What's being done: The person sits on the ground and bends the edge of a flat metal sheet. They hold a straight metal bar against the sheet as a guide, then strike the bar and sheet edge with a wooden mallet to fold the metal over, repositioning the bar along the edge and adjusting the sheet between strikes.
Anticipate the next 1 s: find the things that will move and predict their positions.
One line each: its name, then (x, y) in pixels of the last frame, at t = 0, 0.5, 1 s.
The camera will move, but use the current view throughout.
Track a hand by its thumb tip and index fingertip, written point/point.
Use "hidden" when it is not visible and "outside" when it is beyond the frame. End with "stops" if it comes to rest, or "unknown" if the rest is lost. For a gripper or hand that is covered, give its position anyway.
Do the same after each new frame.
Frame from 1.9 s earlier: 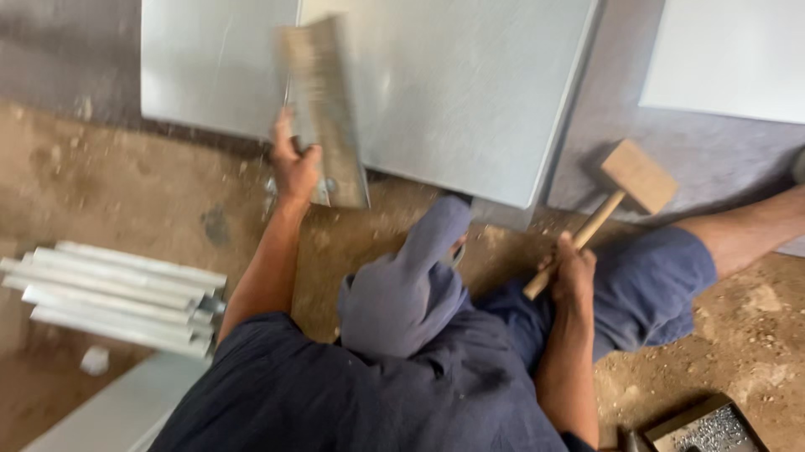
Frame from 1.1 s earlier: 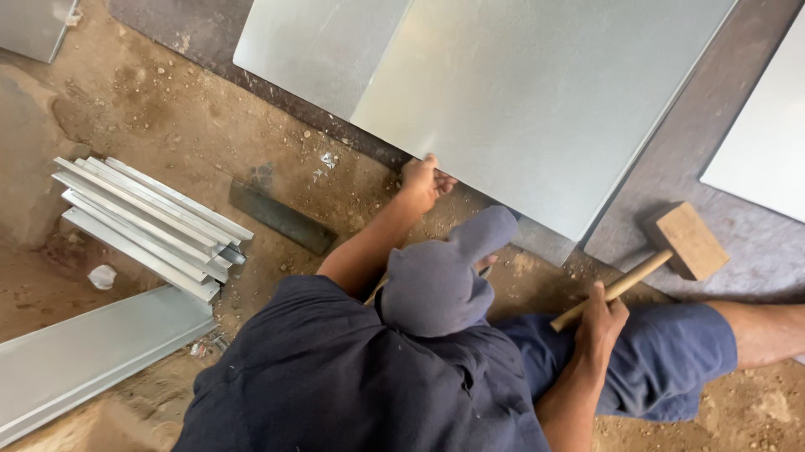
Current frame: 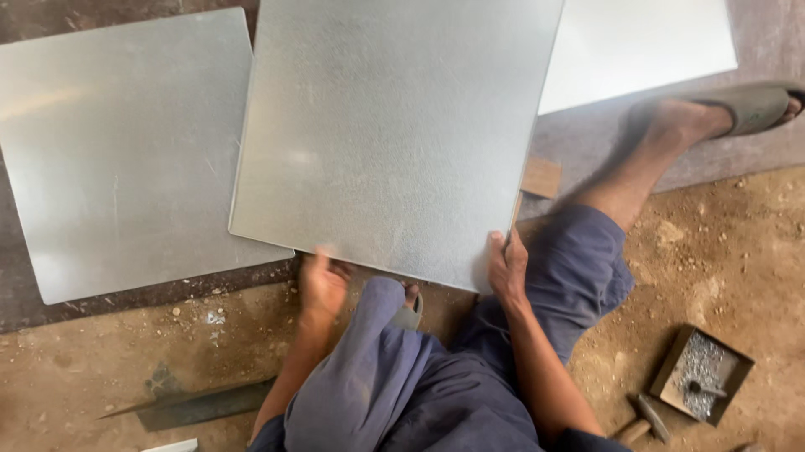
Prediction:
galvanized metal sheet: (392, 126) (331, 147) (325, 143)
left hand: (321, 251)/(333, 251) (290, 280)/(296, 281) (276, 269)/(281, 271)
right hand: (497, 231)/(492, 229) (456, 192)/(454, 209) (444, 190)/(450, 209)

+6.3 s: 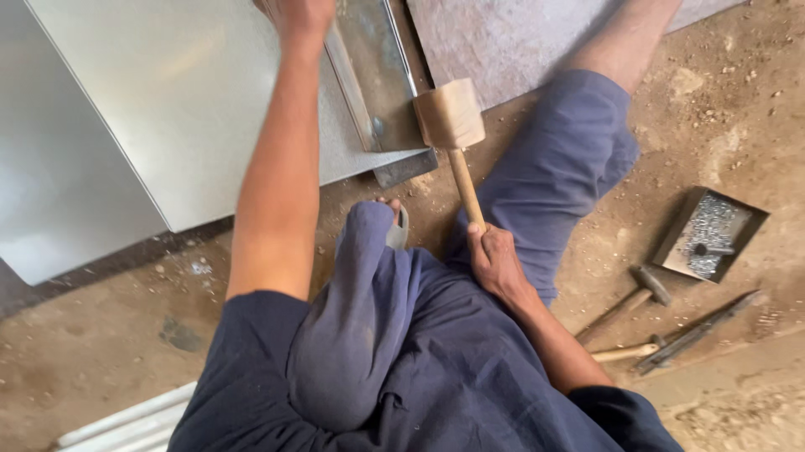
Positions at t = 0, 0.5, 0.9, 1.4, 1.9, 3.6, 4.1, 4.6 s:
wooden mallet: (457, 153) (453, 41) outside outside outside (457, 46) (447, 101) (529, 42)
galvanized metal sheet: hidden hidden hidden (192, 23) (189, 20) hidden hidden (189, 46)
right hand: (473, 221)/(479, 244) (470, 138)/(461, 170) (472, 74)/(456, 107) (447, 0)/(440, 51) outside/(434, 44) (463, 153)/(473, 174) (475, 177)/(476, 203) (521, 147)/(498, 181)

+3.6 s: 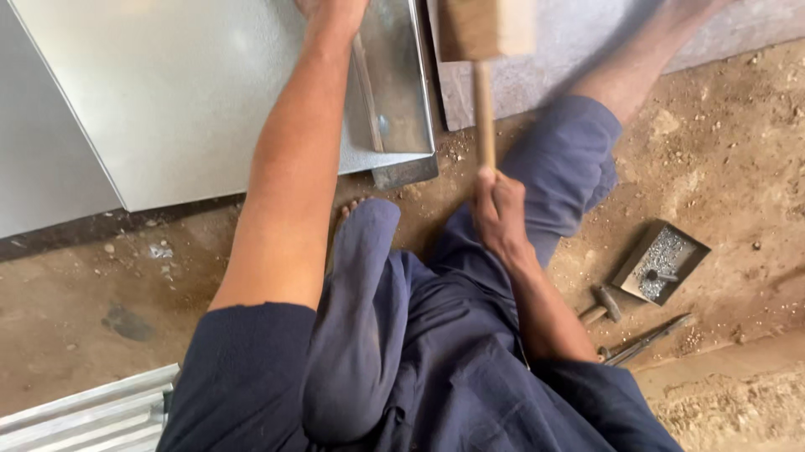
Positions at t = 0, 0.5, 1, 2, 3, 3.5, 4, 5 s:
wooden mallet: (482, 73) (462, 124) (555, 85) (467, 6) (463, 43) (463, 49) (466, 49) outside
flat metal guide bar: hidden hidden (382, 27) outside (362, 14) outside outside outside
galvanized metal sheet: hidden hidden (193, 21) outside outside (212, 7) outside outside
right hand: (473, 178)/(477, 198) (481, 202)/(477, 225) (531, 182)/(503, 210) (426, 112)/(443, 131) (429, 125)/(438, 143) (427, 140)/(442, 162) (429, 140)/(443, 164) outside

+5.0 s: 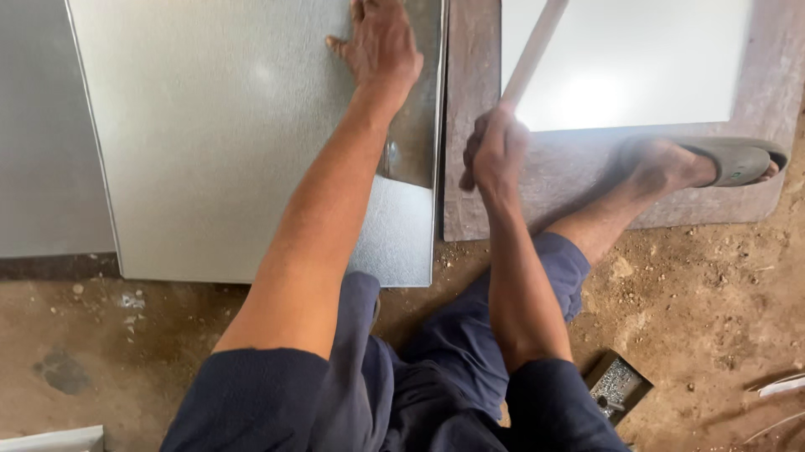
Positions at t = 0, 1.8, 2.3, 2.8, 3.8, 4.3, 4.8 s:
wooden mallet: (548, 19) (478, 45) (545, 84) (499, 122) (503, 221) (489, 236) (493, 236)
flat metal guide bar: (418, 90) (419, 88) (418, 84) (417, 79) (337, 73) (201, 369) (220, 360)
galvanized metal sheet: (258, 100) (252, 104) (251, 112) (251, 118) (273, 143) (273, 143) (293, 156)
right hand: (497, 103)/(478, 135) (496, 129)/(485, 160) (488, 167)/(482, 200) (501, 205)/(484, 231) (470, 262)/(465, 271) (473, 249)/(471, 240) (412, 265)/(411, 253)

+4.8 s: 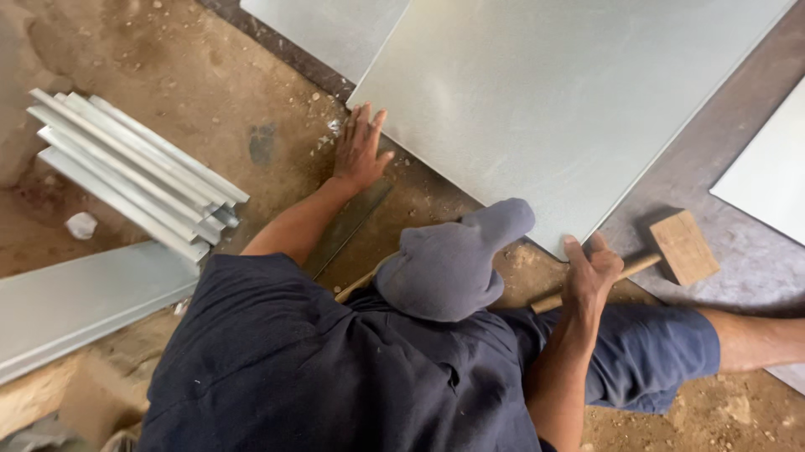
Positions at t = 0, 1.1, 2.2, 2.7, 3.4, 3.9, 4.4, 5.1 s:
galvanized metal sheet: (566, 82) outside outside outside outside outside stops
galvanized metal sheet: (774, 169) (774, 169) (774, 169) (774, 169) outside (624, 111) (572, 92) (558, 58)
left hand: (386, 156)/(380, 115) (375, 87)/(376, 101) (386, 100)/(373, 104) (425, 134)/(414, 125) (425, 122)/(416, 123) (463, 105)/(454, 91) (416, 86)/(409, 98) (398, 58)/(392, 40)
right hand: (566, 238)/(570, 230) (517, 265)/(510, 258) (647, 288)/(639, 280) (782, 219)/(768, 221) (680, 125)/(663, 133) (770, 244)/(770, 254) (656, 252)/(645, 257) (609, 204)/(601, 205)

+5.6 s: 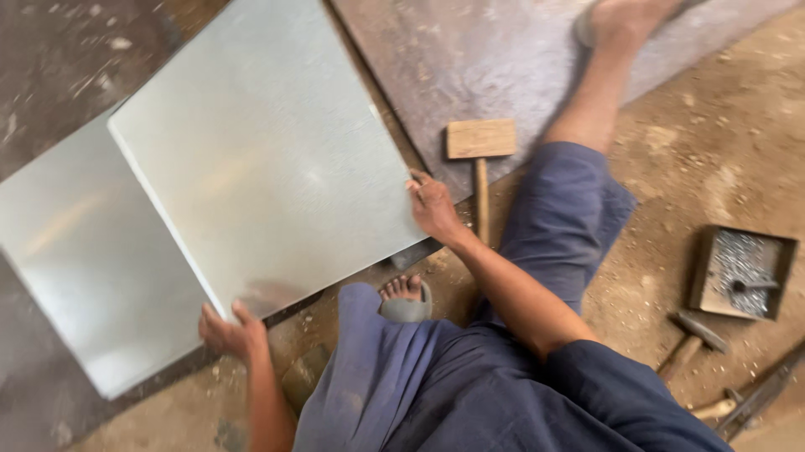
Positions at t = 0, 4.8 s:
wooden mallet: (481, 164) (454, 238)
flat metal guide bar: (306, 375) (384, 180)
galvanized metal sheet: (270, 163) (259, 197)
left hand: (235, 301)/(200, 304) (334, 136)/(320, 123)
right hand: (410, 181)/(413, 186) (484, 289)/(501, 310)

